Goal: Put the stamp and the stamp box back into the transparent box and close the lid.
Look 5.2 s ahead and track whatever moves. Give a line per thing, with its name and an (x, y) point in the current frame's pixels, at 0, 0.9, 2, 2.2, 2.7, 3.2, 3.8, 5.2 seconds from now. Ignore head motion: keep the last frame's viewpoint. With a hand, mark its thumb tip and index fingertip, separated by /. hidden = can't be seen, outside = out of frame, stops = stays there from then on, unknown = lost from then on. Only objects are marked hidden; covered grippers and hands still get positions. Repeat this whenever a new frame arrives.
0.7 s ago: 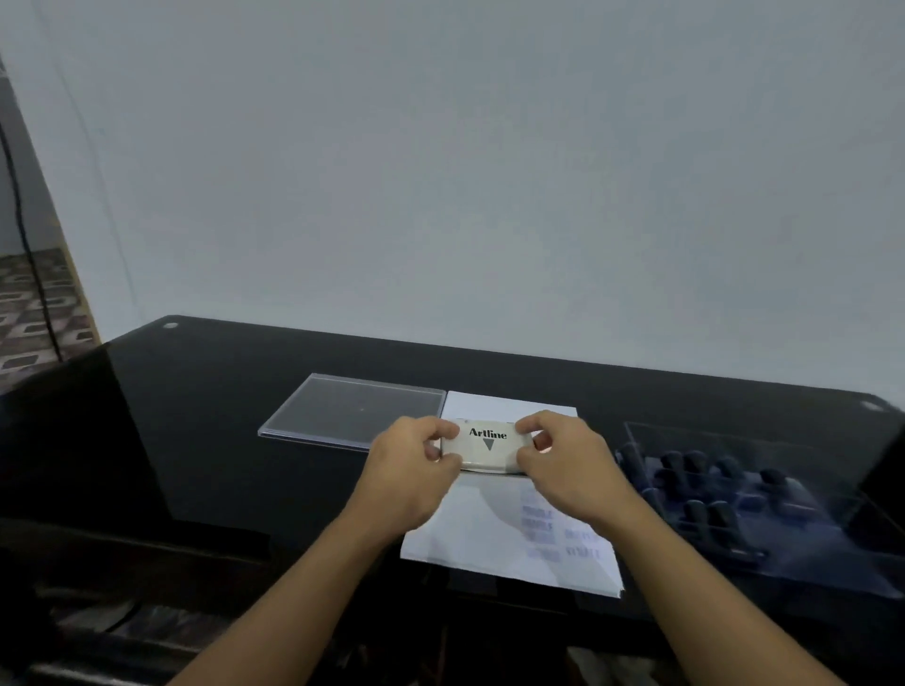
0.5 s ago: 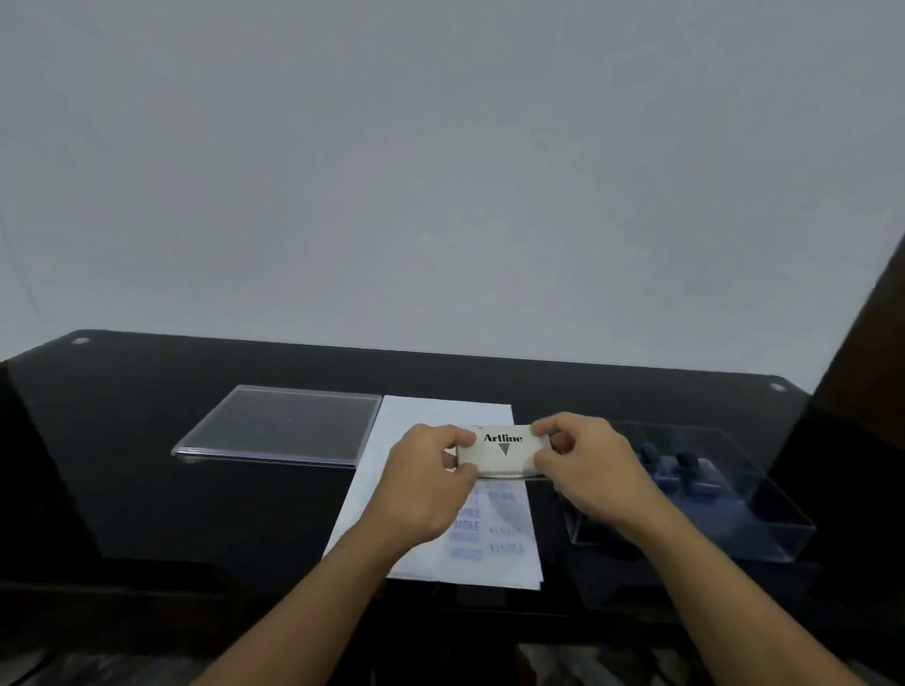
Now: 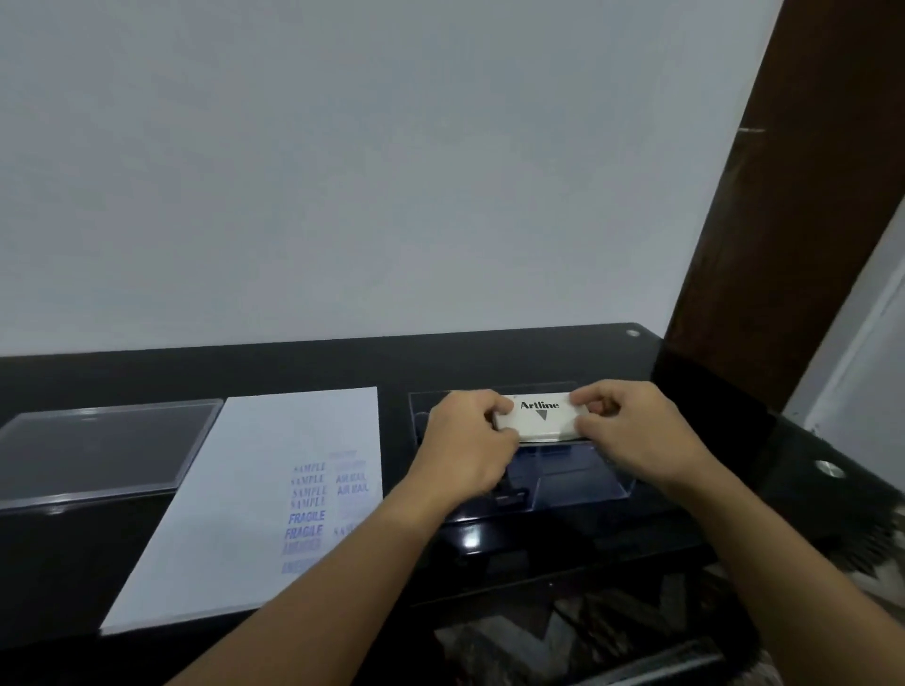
white Artline stamp pad: (542, 417) (569, 472) stops
clear plastic lid: (96, 451) (96, 451) (96, 451) (96, 451) (106, 454) (83, 368) (329, 381) (512, 416)
left hand: (509, 426)/(511, 398) (578, 464)/(569, 436) (47, 472)/(55, 456) outside outside/(1, 439) outside (195, 408)/(204, 380) (443, 448)/(439, 412)
right hand: (581, 416)/(567, 403) (613, 443)/(600, 425) (213, 442)/(216, 417) (178, 436)/(190, 417) (167, 440)/(187, 423) (207, 346)/(197, 359) (440, 368)/(425, 359) (623, 438)/(590, 405)

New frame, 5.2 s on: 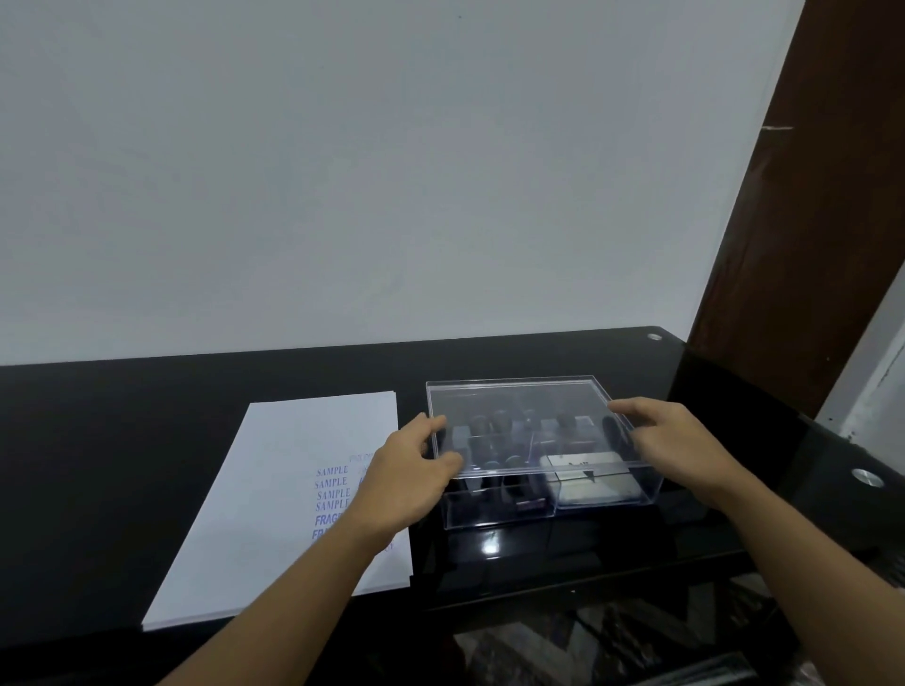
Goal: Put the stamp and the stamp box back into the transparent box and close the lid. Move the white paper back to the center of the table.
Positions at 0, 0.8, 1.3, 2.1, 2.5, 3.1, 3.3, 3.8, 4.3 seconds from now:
white Artline stamp pad: (590, 478) (590, 478) (590, 478) (528, 394) stops
clear plastic lid: (529, 420) (531, 428) (527, 427) (493, 360) stops
transparent box of rubber stamps: (534, 464) (534, 464) (531, 465) (493, 392) (489, 385) stops
white stamped paper: (300, 494) (300, 494) (300, 494) (300, 494) (300, 494) (300, 494) (300, 494) (307, 487) (322, 456)
left hand: (460, 452)/(455, 416) (464, 461)/(450, 420) (505, 485)/(492, 425) (469, 389)/(459, 365) (470, 383)/(458, 359) (278, 472)/(272, 422) (203, 558)/(191, 481) (179, 611)/(186, 517) (213, 551)/(216, 485)
right hand: (643, 443)/(608, 409) (642, 440)/(611, 409) (572, 476)/(573, 421) (516, 389)/(523, 359) (512, 381)/(521, 354) (430, 450)/(439, 402) (380, 528)/(396, 457) (358, 577)/(371, 492) (372, 525)/(383, 465)

